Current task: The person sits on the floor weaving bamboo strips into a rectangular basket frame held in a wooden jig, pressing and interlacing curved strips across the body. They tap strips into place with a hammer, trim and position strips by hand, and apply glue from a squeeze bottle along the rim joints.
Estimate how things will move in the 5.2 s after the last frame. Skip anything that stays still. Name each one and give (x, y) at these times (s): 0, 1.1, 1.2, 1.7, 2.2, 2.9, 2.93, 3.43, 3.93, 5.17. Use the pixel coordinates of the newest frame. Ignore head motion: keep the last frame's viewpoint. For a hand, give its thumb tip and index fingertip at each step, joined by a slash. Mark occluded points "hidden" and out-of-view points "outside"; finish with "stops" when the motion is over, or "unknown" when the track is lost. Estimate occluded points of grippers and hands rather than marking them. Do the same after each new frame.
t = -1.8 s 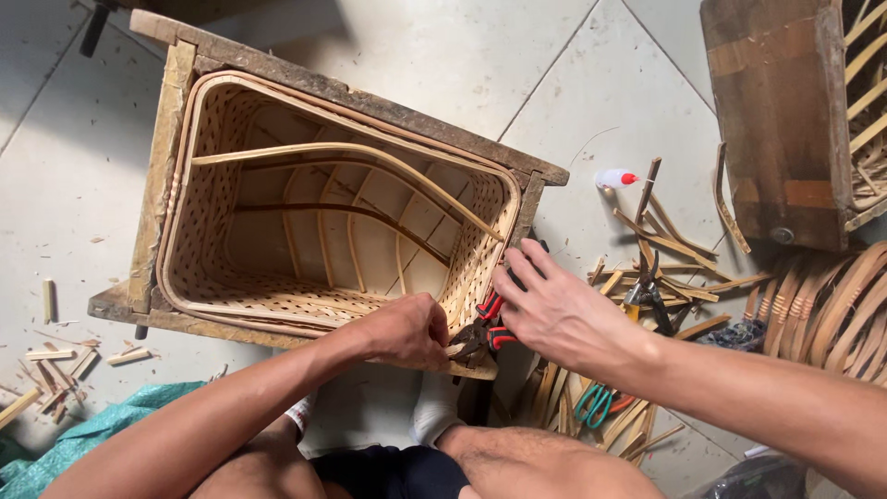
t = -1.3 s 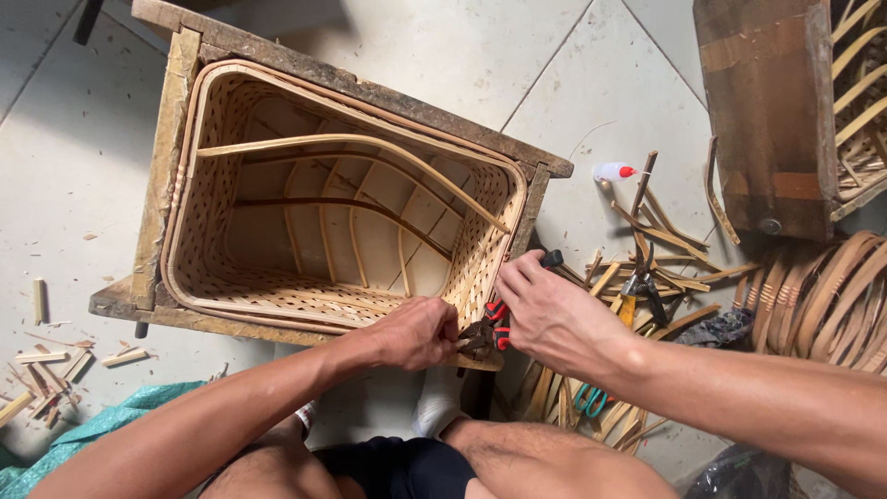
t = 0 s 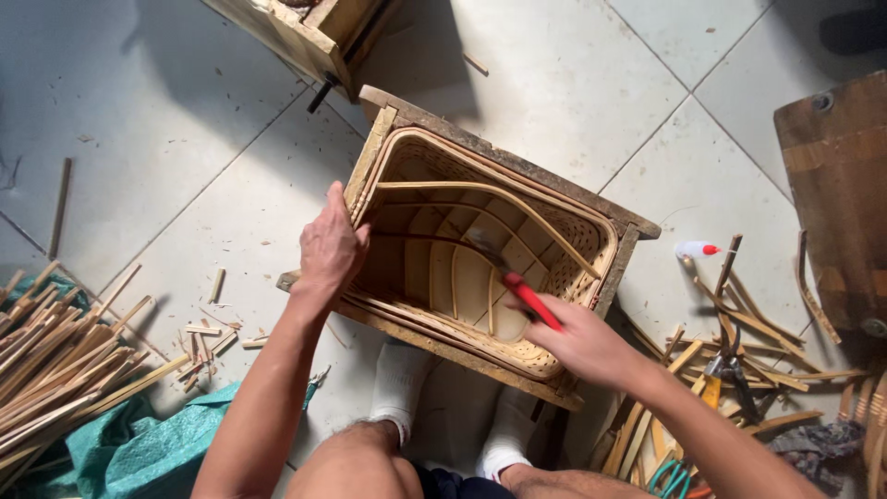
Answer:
red-handled pliers: (518, 287) (439, 228) (437, 228) (448, 212) (442, 186) (470, 206) (487, 219) (667, 352) (570, 327) (557, 336)
left hand: (367, 225)/(335, 184) (387, 229)/(364, 218) (387, 228)/(363, 218) (389, 224)/(361, 208) (397, 207)/(372, 193) (377, 210)/(362, 196) (365, 209)/(361, 199) (327, 280)/(323, 254) (329, 252)/(301, 249) (310, 241)/(295, 225)
right hand: (535, 333)/(516, 305) (456, 250)/(470, 263) (455, 253)/(469, 265) (468, 238)/(478, 245) (462, 208)/(476, 222) (500, 248)/(510, 253) (514, 262)/(526, 267) (650, 364)/(638, 367) (589, 355)/(594, 338) (658, 372)/(659, 377)

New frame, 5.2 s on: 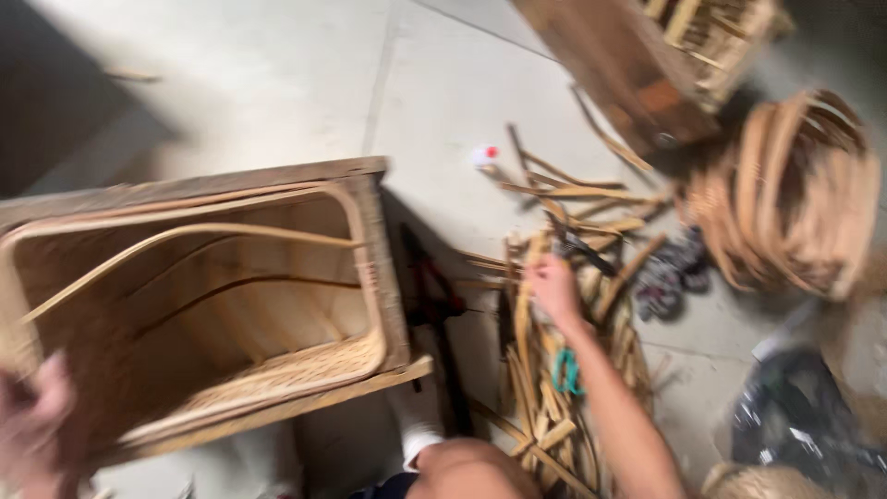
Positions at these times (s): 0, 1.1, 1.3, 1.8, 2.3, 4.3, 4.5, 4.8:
long curved bamboo strip: (534, 270) (208, 218) (208, 222) (250, 232) (251, 239) (213, 255) stops
short bent bamboo strip: hidden hidden hidden hidden hidden (637, 119) (455, 247) (491, 214)
left hand: (66, 361)/(35, 355) (100, 337)/(31, 321) (97, 336)/(27, 320) (92, 322)/(21, 305) (90, 332)/(61, 291) (96, 381)/(64, 382) (104, 395)/(66, 387) (152, 383)/(108, 369)
right hand: (525, 266)/(530, 268) (42, 252)/outside (48, 272)/outside (95, 284)/(66, 280) (112, 294)/(86, 293) (651, 59)/(653, 42) (409, 157)/(396, 111) (464, 222)/(462, 197)

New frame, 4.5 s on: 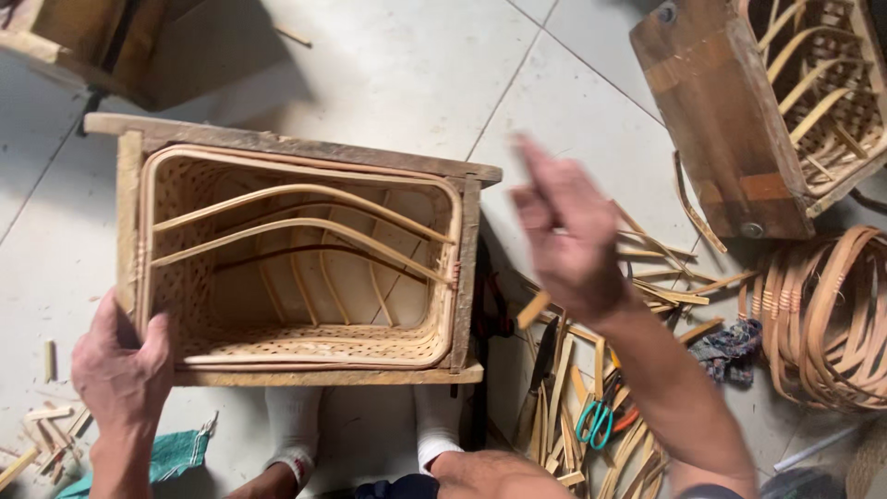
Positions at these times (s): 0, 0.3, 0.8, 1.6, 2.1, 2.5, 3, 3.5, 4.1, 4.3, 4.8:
long curved bamboo strip: hidden hidden hidden (540, 298) (530, 250) (280, 239) (293, 249) (297, 262) (301, 265) (297, 273) (329, 274)
short bent bamboo strip: (543, 284) (568, 259) (607, 237) stops
left hand: (158, 320)/(129, 303) (209, 323)/(176, 299) (334, 394)/(355, 334) (354, 388)/(363, 340) (187, 303)/(106, 282) (171, 302)/(124, 285) (176, 307)/(128, 284) (176, 295)/(168, 266) (177, 311)/(172, 273) (177, 318)/(165, 279) (346, 221)/(300, 147)
right hand: (537, 191)/(538, 146) (543, 259)/(546, 234) (541, 293)/(543, 283) (530, 303)/(526, 285) (478, 233)/(474, 175) (181, 255)/(133, 225) (195, 266)/(161, 247) (212, 280)/(196, 271) (213, 285)/(196, 276) (230, 287)/(210, 250) (440, 252)/(455, 215)

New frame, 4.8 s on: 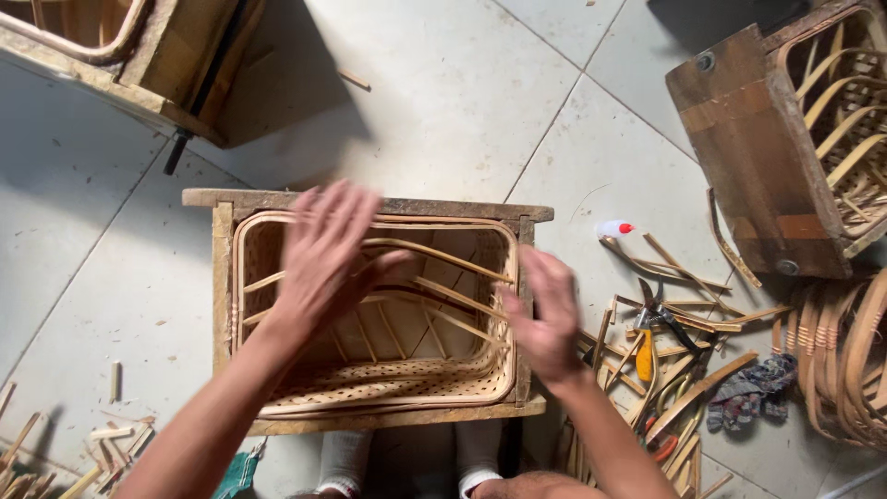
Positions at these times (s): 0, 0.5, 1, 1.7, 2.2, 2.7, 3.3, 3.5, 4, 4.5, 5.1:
short curved bamboo strip: hidden hidden hidden (648, 356) (724, 355) (507, 336) (496, 315) (501, 324) (497, 328) (497, 310) (497, 310)
short flat bamboo strip: (682, 269) (682, 269) (682, 269) (682, 269) (682, 269) (682, 269) (682, 269) (682, 269) (682, 269) (664, 266) (574, 344)
left hand: (409, 258)/(371, 188) (443, 238)/(392, 210) (426, 243)/(375, 215) (356, 429)/(381, 373) (410, 430)/(415, 386) (411, 426)/(418, 391) (414, 265)/(455, 235) (433, 240)/(477, 217) (420, 260)/(457, 219) (420, 347)/(401, 251) (389, 426)/(393, 381)
right hand: (496, 289)/(514, 255) (536, 330)/(554, 305) (576, 375)/(579, 368) (637, 346)/(636, 360) (712, 343)/(707, 341) (502, 271)/(511, 240) (475, 269)/(478, 242) (472, 271)/(475, 244) (483, 301)/(497, 275) (648, 249)/(663, 237) (600, 277)/(615, 239)

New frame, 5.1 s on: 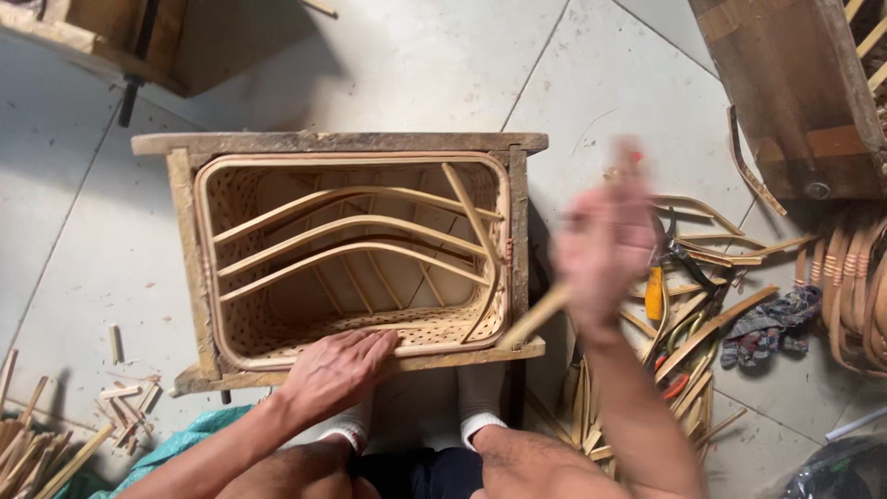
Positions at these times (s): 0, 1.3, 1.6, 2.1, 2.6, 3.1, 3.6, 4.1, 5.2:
dark hammer: hidden (531, 377) (559, 375) (522, 376) (514, 393) (458, 360) (264, 361) (208, 312) (545, 173)
left hand: (389, 373)/(390, 330) (376, 368)/(428, 343) (381, 364)/(431, 336) (389, 362)/(435, 333) (375, 358)/(376, 302) (376, 349)/(371, 328) (424, 333)/(429, 312) (427, 345)/(427, 322) (398, 120)/(390, 126)
right hand: (601, 198)/(618, 152) (517, 328)/(527, 311) (550, 351)/(549, 331) (540, 394)/(541, 358) (543, 406)/(530, 366) (489, 374)/(476, 335) (286, 379)/(248, 332) (257, 322)/(228, 273) (551, 169)/(555, 130)

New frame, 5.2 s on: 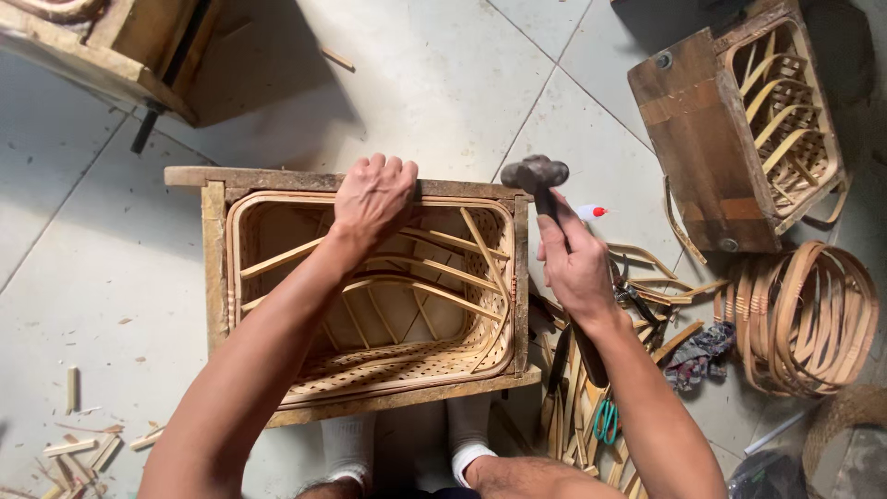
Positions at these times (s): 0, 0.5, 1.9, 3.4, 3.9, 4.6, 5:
dark hammer: (554, 229) (498, 216) (527, 423) hidden hidden (539, 438) (539, 438)
short curved bamboo strip: hidden hidden hidden (443, 286) (437, 290) (428, 306) (422, 295)
left hand: (398, 170)/(389, 175) (404, 162)/(395, 171) (287, 411)/(329, 362) (401, 409)/(405, 367) (382, 220)/(424, 188) (369, 242)/(422, 206) (340, 403)/(351, 354)
right hand: (545, 224)/(545, 192) (504, 228)/(506, 189) (504, 419)/(520, 400) (437, 242)/(444, 210) (425, 241)/(429, 214) (418, 250)/(419, 217) (591, 298)/(587, 294)

